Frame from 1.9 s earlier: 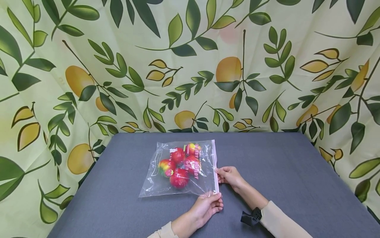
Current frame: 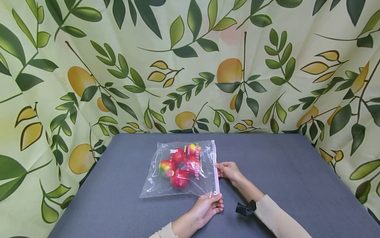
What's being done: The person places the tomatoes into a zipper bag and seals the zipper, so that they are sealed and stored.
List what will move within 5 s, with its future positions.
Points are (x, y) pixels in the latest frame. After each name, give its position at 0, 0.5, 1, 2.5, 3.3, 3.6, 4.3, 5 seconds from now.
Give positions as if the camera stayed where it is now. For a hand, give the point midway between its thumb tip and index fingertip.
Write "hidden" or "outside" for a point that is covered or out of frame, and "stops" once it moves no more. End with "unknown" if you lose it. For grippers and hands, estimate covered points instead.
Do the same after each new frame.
right hand: (216, 168) (216, 167) (216, 165) (216, 161) (216, 159) stops

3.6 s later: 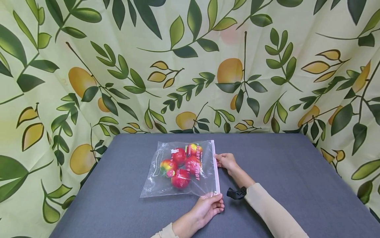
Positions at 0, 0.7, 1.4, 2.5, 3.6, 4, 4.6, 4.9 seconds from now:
left hand: (225, 198) (225, 198) (224, 198) (225, 199) (227, 203) (227, 205) stops
right hand: (216, 158) (216, 158) (216, 156) (216, 153) (217, 152) stops

